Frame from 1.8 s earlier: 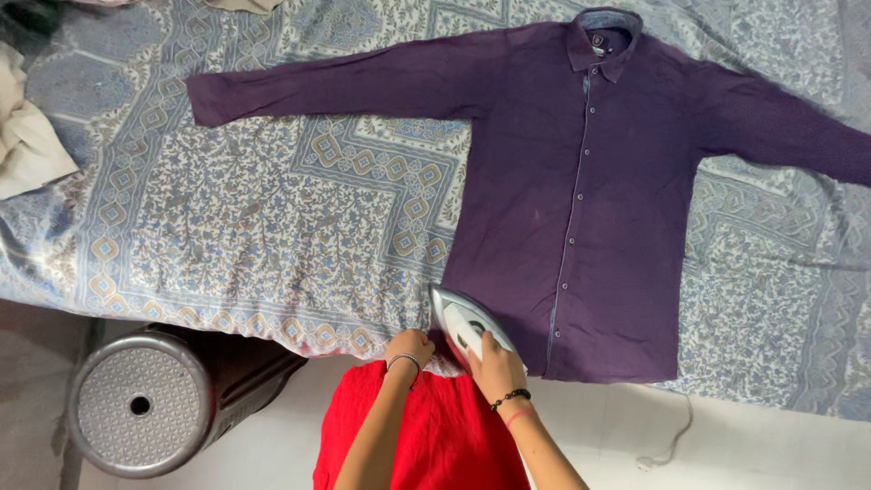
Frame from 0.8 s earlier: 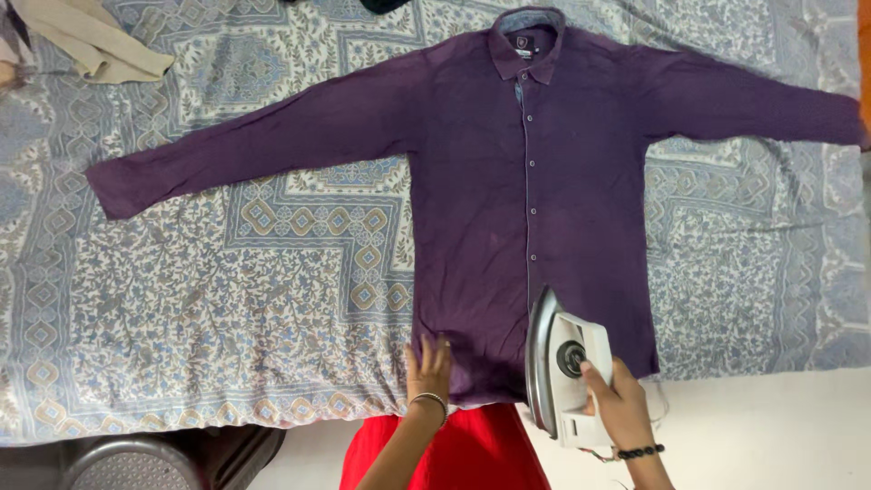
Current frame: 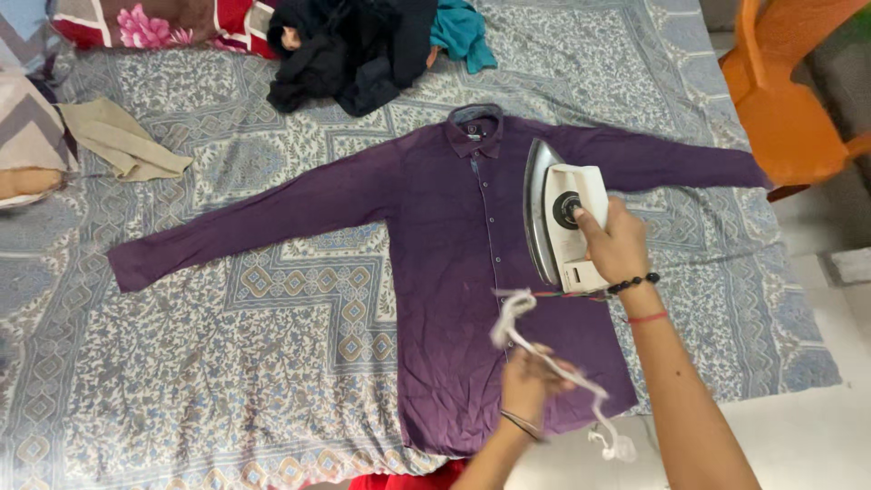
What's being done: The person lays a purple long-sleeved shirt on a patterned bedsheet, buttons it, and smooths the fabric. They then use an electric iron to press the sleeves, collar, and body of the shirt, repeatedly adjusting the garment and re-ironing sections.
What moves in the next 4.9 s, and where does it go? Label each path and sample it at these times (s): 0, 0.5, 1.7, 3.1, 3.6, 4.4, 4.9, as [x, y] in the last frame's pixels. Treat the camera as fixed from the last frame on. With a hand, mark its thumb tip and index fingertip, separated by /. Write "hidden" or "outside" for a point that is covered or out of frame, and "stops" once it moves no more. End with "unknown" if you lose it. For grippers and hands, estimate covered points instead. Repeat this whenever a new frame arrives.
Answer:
white electric iron with cord: [566, 218] [487, 279] [468, 171] [288, 188] [214, 203] [157, 219] [163, 219]
left hand: [545, 360]/[547, 352] [435, 286]/[430, 260] [440, 167]/[429, 140] [187, 234]/[163, 230] [163, 232]/[144, 222] [145, 268]/[118, 261] [148, 272]/[129, 258]
right hand: [578, 211]/[592, 216] [491, 279]/[504, 279] [471, 166]/[486, 169] [285, 187]/[307, 175] [209, 204]/[231, 188] [154, 214]/[175, 196] [163, 224]/[181, 201]

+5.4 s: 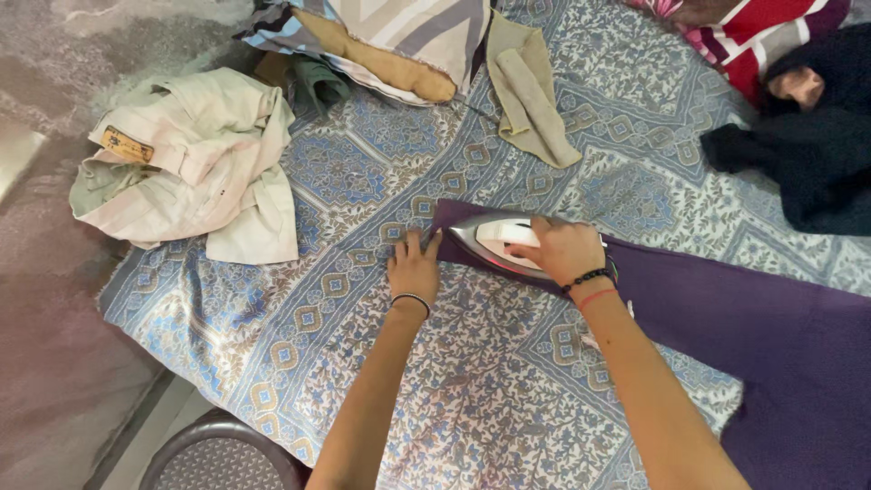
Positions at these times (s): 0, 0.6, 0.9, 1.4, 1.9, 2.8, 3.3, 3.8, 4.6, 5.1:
white electric iron with cord: [512, 246] [590, 263] [627, 289] [725, 310] [790, 325] [847, 452] [854, 477] outside outside outside
purple long-sleeved shirt: [810, 395] [810, 395] [810, 395] [810, 395] [810, 395] [810, 395] [810, 395] outside outside outside
left hand: [429, 259]/[439, 229] [463, 259]/[443, 244] [478, 268]/[508, 233] [649, 299]/[637, 258] [709, 334]/[693, 286] [792, 370]/[805, 333] outside outside outside outside
right hand: [507, 249]/[539, 230] [584, 259]/[621, 250] [624, 290]/[663, 275] [725, 309]/[765, 302] [788, 319]/[828, 318] [864, 454]/outside outside outside outside outside

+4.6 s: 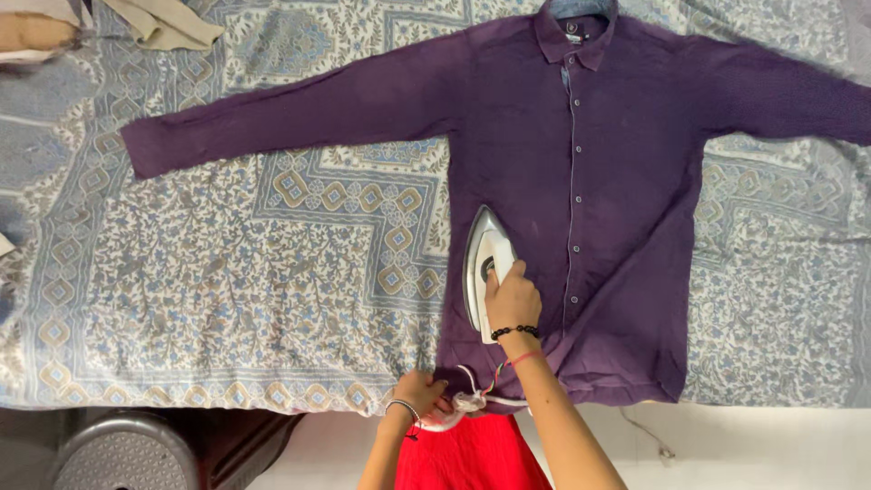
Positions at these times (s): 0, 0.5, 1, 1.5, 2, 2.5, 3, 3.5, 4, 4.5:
white electric iron with cord: [489, 275] [484, 333] [482, 416] [735, 429] [816, 424] [778, 403] [653, 355] [646, 351] [624, 384] [616, 387]
purple long-sleeved shirt: [573, 211] [566, 212] [555, 225] [589, 227] [572, 219] [580, 215] [565, 209] [563, 210] [563, 210] [555, 214]
left hand: [444, 385]/[433, 393] [437, 388]/[433, 400] [428, 392]/[419, 399] [663, 380]/[651, 374] [725, 386]/[713, 379] [654, 403]/[645, 392] [557, 376]/[551, 374] [531, 403]/[531, 407] [536, 414]/[548, 425] [576, 406]/[556, 412]
right hand: [491, 274]/[513, 279] [478, 343]/[499, 345] [481, 438]/[502, 422] [750, 445]/[768, 442] [835, 433]/[849, 432] [797, 418]/[807, 415] [654, 354]/[675, 353] [650, 354]/[670, 355] [630, 387]/[650, 381] [623, 391]/[642, 386]

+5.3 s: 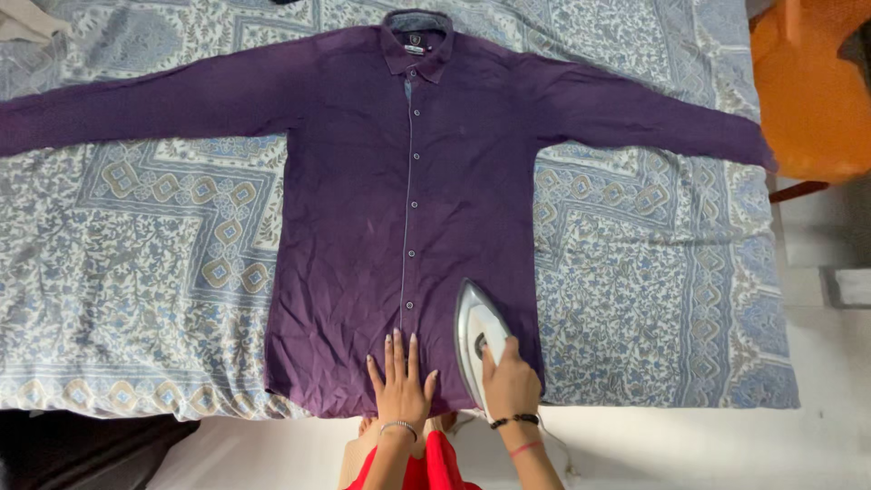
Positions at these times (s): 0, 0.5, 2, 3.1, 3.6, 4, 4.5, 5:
white electric iron with cord: [480, 344] [503, 349] [364, 262] [472, 422] [714, 356] [826, 73] [533, 192] [512, 219]
left hand: [433, 368]/[411, 333] [308, 348]/[266, 347] [297, 325]/[292, 302] [405, 423]/[422, 398] [583, 446]/[583, 438] [622, 134]/[640, 126] [508, 348]/[510, 334] [551, 379]/[551, 363]
right hand: [486, 344]/[508, 344] [504, 379]/[517, 356] [368, 260]/[390, 258] [483, 448]/[501, 426] [739, 371]/[775, 358] [836, 99]/outside [543, 199]/[557, 190] [521, 228]/[534, 219]

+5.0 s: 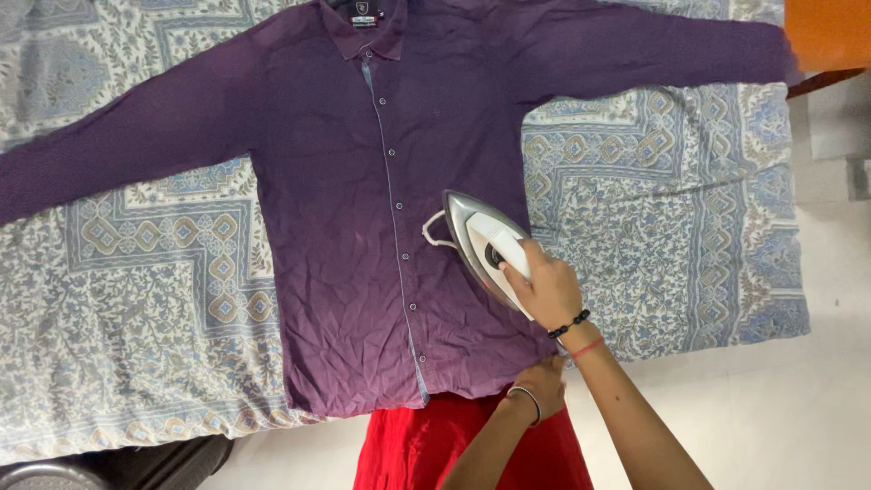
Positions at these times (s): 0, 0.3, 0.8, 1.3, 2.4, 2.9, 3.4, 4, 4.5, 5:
white electric iron with cord: [491, 252] [468, 303] [470, 246] [491, 256] [480, 97] [459, 103] [463, 109] [460, 66] [406, 26] [379, 25]
purple long-sleeved shirt: [395, 208] [402, 188] stops
left hand: [561, 383]/[560, 364] [451, 394]/[449, 364] [435, 395]/[434, 358] [441, 363]/[437, 345] [417, 16]/[397, 4] [423, 97]/[416, 62] [418, 107]/[413, 68] [395, 69]/[388, 31] [366, 11]/outside [322, 11]/outside
right hand: [503, 264]/[518, 246] [470, 329]/[483, 308] [467, 260]/[486, 255] [490, 266]/[510, 255] [480, 108]/[498, 103] [456, 113]/[477, 106] [464, 116]/[489, 106] [460, 54]/[486, 58] [411, 24]/[437, 28] [385, 26]/[412, 24]

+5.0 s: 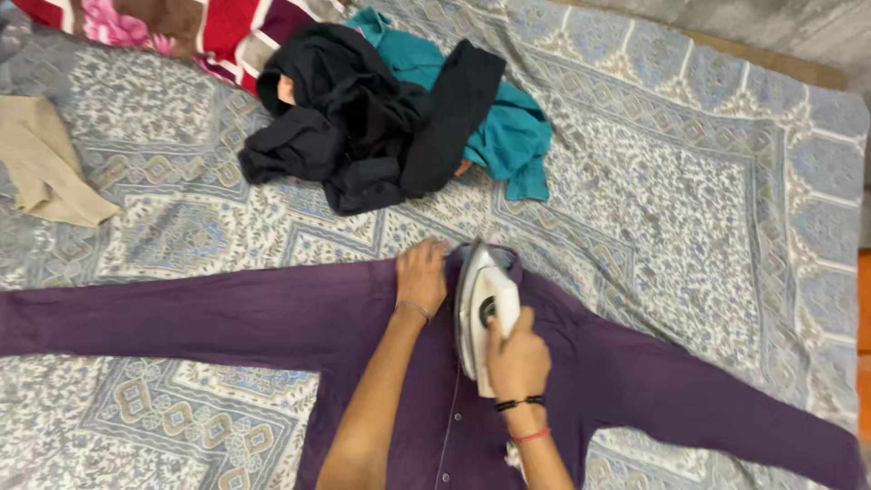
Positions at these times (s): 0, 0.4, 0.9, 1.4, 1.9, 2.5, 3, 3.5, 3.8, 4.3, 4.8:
white electric iron with cord: [487, 314] [452, 285] [420, 364] [412, 321] [381, 474] [372, 474] outside outside outside outside outside
left hand: [437, 266]/[444, 245] [408, 307]/[399, 275] [362, 360]/[357, 327] [354, 360]/[355, 330] [343, 357]/[343, 326] outside outside outside outside outside outside
right hand: [493, 320]/[517, 323] [452, 290]/[473, 292] [425, 382]/[450, 370] [413, 326]/[437, 329] [385, 483]/[416, 458] [366, 487]/[393, 466] outside outside outside outside outside

